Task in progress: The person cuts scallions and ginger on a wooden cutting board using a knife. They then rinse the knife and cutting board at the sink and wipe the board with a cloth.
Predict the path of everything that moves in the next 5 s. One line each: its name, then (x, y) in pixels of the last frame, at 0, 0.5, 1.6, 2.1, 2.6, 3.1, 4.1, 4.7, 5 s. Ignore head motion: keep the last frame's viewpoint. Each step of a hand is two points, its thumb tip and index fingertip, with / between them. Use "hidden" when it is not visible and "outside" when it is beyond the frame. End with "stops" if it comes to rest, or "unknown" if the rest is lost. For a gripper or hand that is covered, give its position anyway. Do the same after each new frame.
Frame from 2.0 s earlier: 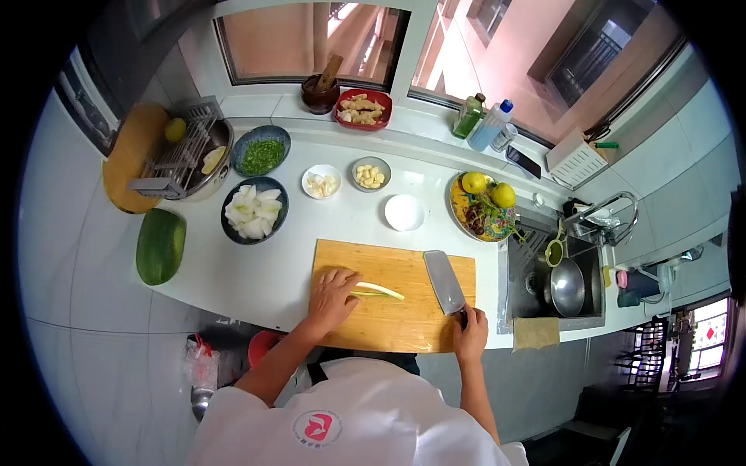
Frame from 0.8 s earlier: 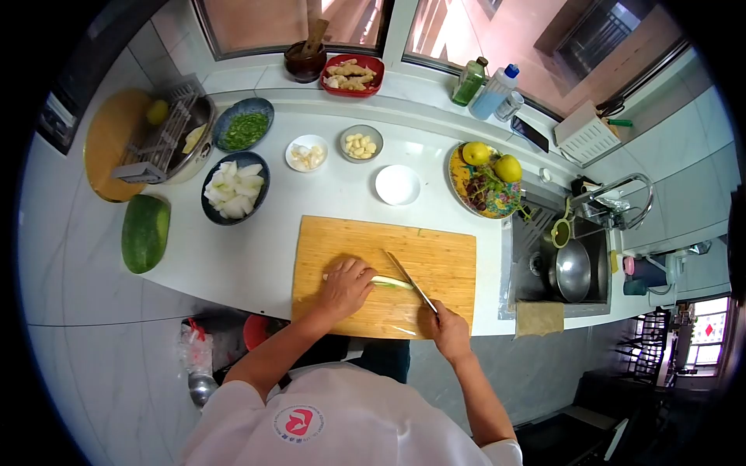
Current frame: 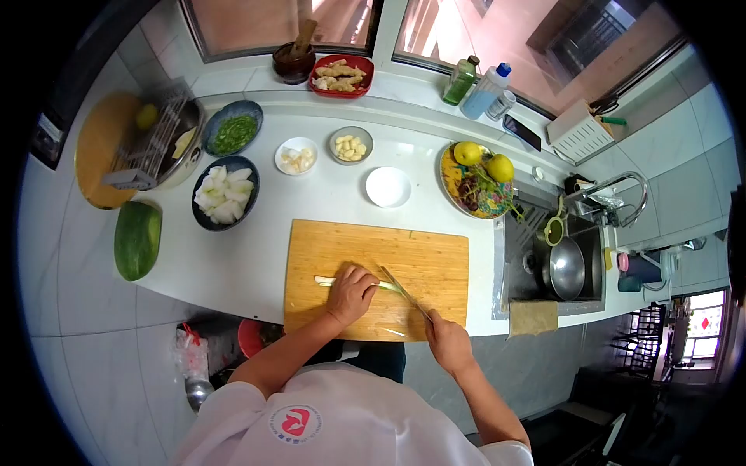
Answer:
steel cleaver with black handle: (409, 297) (395, 277) (395, 295) (382, 274) (385, 291) (394, 277) (388, 283) (377, 311) (366, 305)
bunch of scallions: (361, 283) (359, 283) (356, 285) (357, 285) (355, 285) (351, 288) (348, 296) stops
left hand: (375, 287)/(374, 283) (375, 286)/(373, 281) (372, 290)/(370, 287) (371, 294)/(369, 284) (351, 289)/(348, 283) (347, 293)/(347, 290) (347, 303)/(345, 302) stops
right hand: (428, 324)/(433, 322) (410, 304)/(414, 300) (415, 324)/(418, 318) (398, 306)/(401, 295) (412, 321)/(416, 317) (407, 305)/(412, 301) (401, 313)/(406, 305) (406, 339)/(411, 335) (393, 331)/(395, 323)

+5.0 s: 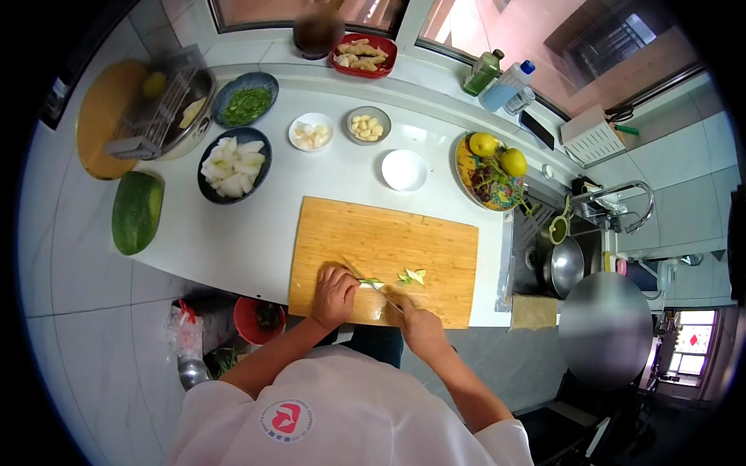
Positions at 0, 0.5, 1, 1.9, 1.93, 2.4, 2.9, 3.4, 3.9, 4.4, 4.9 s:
steel cleaver with black handle: (375, 289) (398, 275) (394, 295) (394, 293) (394, 293) (382, 290) (390, 273) (398, 278) (397, 263) (384, 278) (391, 287)
bunch of scallions: (359, 283) (375, 275) (374, 277) (359, 283) (359, 283) (359, 285) (368, 283) (375, 269) (370, 271) stops
left hand: (355, 286)/(354, 286) (368, 277)/(370, 277) (364, 283)/(369, 283) (350, 285)/(351, 280) (350, 285)/(351, 281) (348, 285)/(350, 284) (356, 289)/(361, 283) (363, 268)/(368, 266) (361, 274)/(362, 274) (357, 278)/(359, 280) (357, 282)/(358, 283)
right hand: (401, 317)/(404, 309) (414, 305)/(418, 300) (417, 322)/(421, 317) (413, 321)/(418, 313) (413, 322)/(418, 314) (412, 322)/(414, 310) (408, 304)/(410, 290) (417, 310)/(419, 297) (412, 294)/(416, 283) (407, 304)/(410, 293) (413, 311)/(416, 300)

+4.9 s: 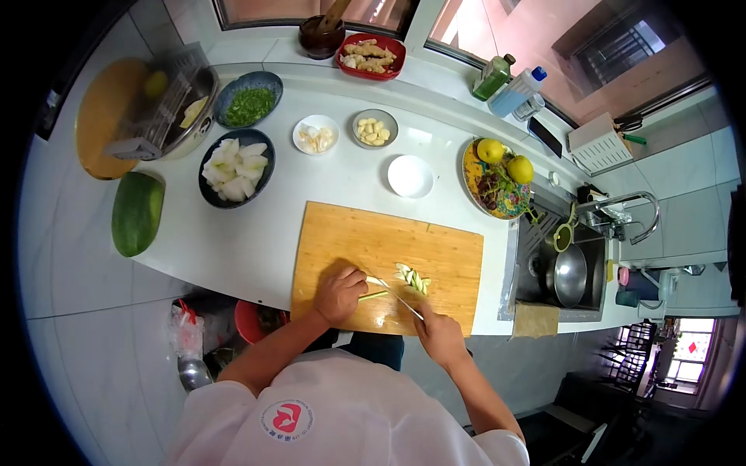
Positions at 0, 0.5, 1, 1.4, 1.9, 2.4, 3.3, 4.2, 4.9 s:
steel cleaver with black handle: (395, 296) (391, 296) (378, 283) (396, 278) (405, 285) (387, 278) (402, 282) (381, 266) (366, 272)
left hand: (361, 290)/(362, 291) (358, 289)/(359, 294) (357, 288)/(359, 292) (361, 280)/(362, 277) (364, 277)/(366, 276) (361, 276)/(366, 275) (362, 280)/(367, 281) (363, 288)/(367, 287) (364, 292)/(369, 290)
right hand: (416, 321)/(420, 309) (426, 327)/(429, 320) (398, 305)/(399, 293) (417, 310)/(418, 294) (423, 311)/(425, 304) (407, 302)/(410, 293) (424, 312)/(428, 305) (402, 297)/(402, 281) (391, 297)/(393, 284)

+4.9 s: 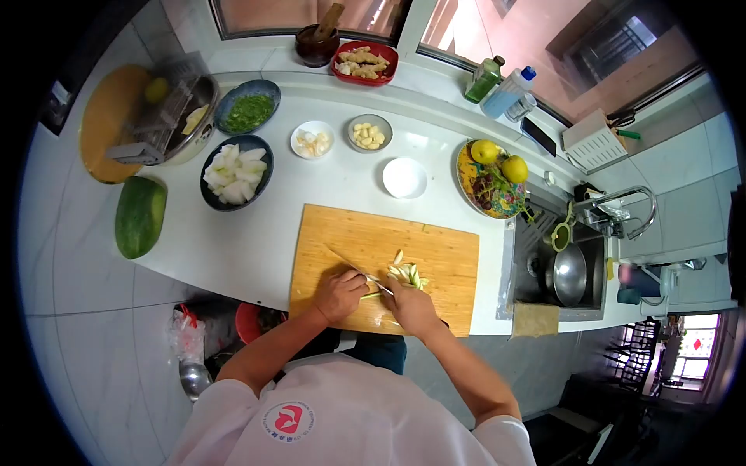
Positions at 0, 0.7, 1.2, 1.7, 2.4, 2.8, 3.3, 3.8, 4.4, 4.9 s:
steel cleaver with black handle: (362, 271) (401, 302) (388, 301) (380, 286) (374, 281) (364, 300) (427, 289) (415, 299) (428, 254) (446, 218)
bunch of scallions: (372, 285) (372, 294) (369, 291) (365, 291) (361, 290) (361, 290) (389, 274) (406, 278) (417, 223) (411, 201)
left hand: (361, 291)/(365, 290) (356, 301)/(357, 295) (353, 294)/(352, 292) (348, 296)/(350, 290) (347, 295)/(351, 289) (350, 295)/(348, 293) (355, 287)/(354, 281) (418, 286)/(412, 255) (429, 221)/(428, 206) (421, 168)/(424, 166)
right hand: (387, 296)/(389, 284) (424, 330)/(428, 325) (422, 330)/(426, 321) (403, 315)/(407, 304) (391, 309)/(397, 302) (387, 325)/(392, 316) (422, 316)/(421, 320) (408, 321)/(404, 334) (416, 274)/(416, 284) (441, 239)/(441, 249)

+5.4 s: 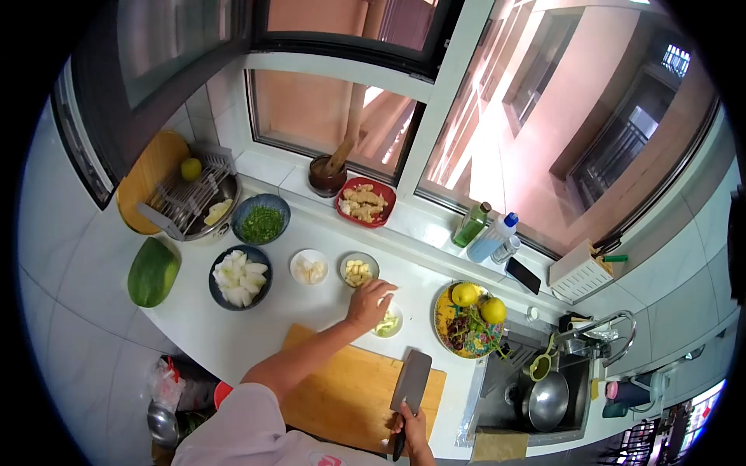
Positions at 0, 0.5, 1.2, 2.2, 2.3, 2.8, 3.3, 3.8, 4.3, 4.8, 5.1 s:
steel cleaver with black handle: (411, 386) (409, 384) (409, 383) (377, 389) (361, 395) (353, 397) (349, 398) (351, 400) (342, 408) (329, 387) (332, 391)
piece of ginger root: hidden (367, 189) (375, 171) (328, 389) (325, 391) (327, 387) (324, 387) (332, 392) stops
left hand: (391, 297)/(394, 290) (366, 193)/(365, 185) (372, 171)/(368, 170) (324, 390)/(326, 388) (323, 391)/(324, 386) (323, 386)/(323, 382) (323, 405)/(322, 395) (330, 403)/(331, 393) stops
right hand: (404, 402)/(402, 411) (403, 401)/(399, 409) (403, 402)/(397, 411) (380, 414)/(383, 416) (371, 419)/(377, 419) (360, 421)/(368, 419) (360, 426)/(365, 419) (366, 427)/(367, 420) (362, 441)/(364, 429) (351, 419)/(355, 409) (350, 422)/(356, 414)

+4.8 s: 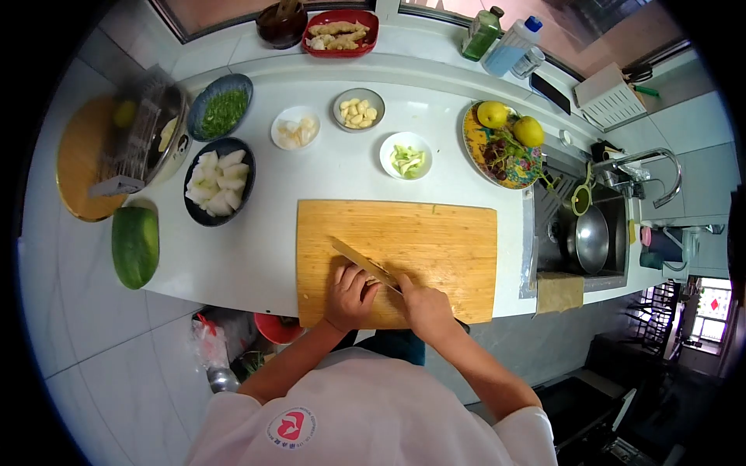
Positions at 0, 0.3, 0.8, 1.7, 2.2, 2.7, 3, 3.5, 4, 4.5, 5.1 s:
steel cleaver with black handle: (368, 266) (373, 270) (375, 273) (360, 259) (352, 257) (386, 287) (386, 284) (364, 261) (392, 290) (353, 259) (391, 289)
right hand: (405, 298)/(407, 284) (406, 303)/(411, 290) (411, 306)/(413, 294) (394, 288)/(397, 278) (386, 285)/(392, 274) (422, 317)/(427, 309) (422, 312)/(424, 297) (392, 287)/(398, 274) (425, 318)/(430, 305) (386, 288)/(390, 272) (427, 318)/(430, 306)

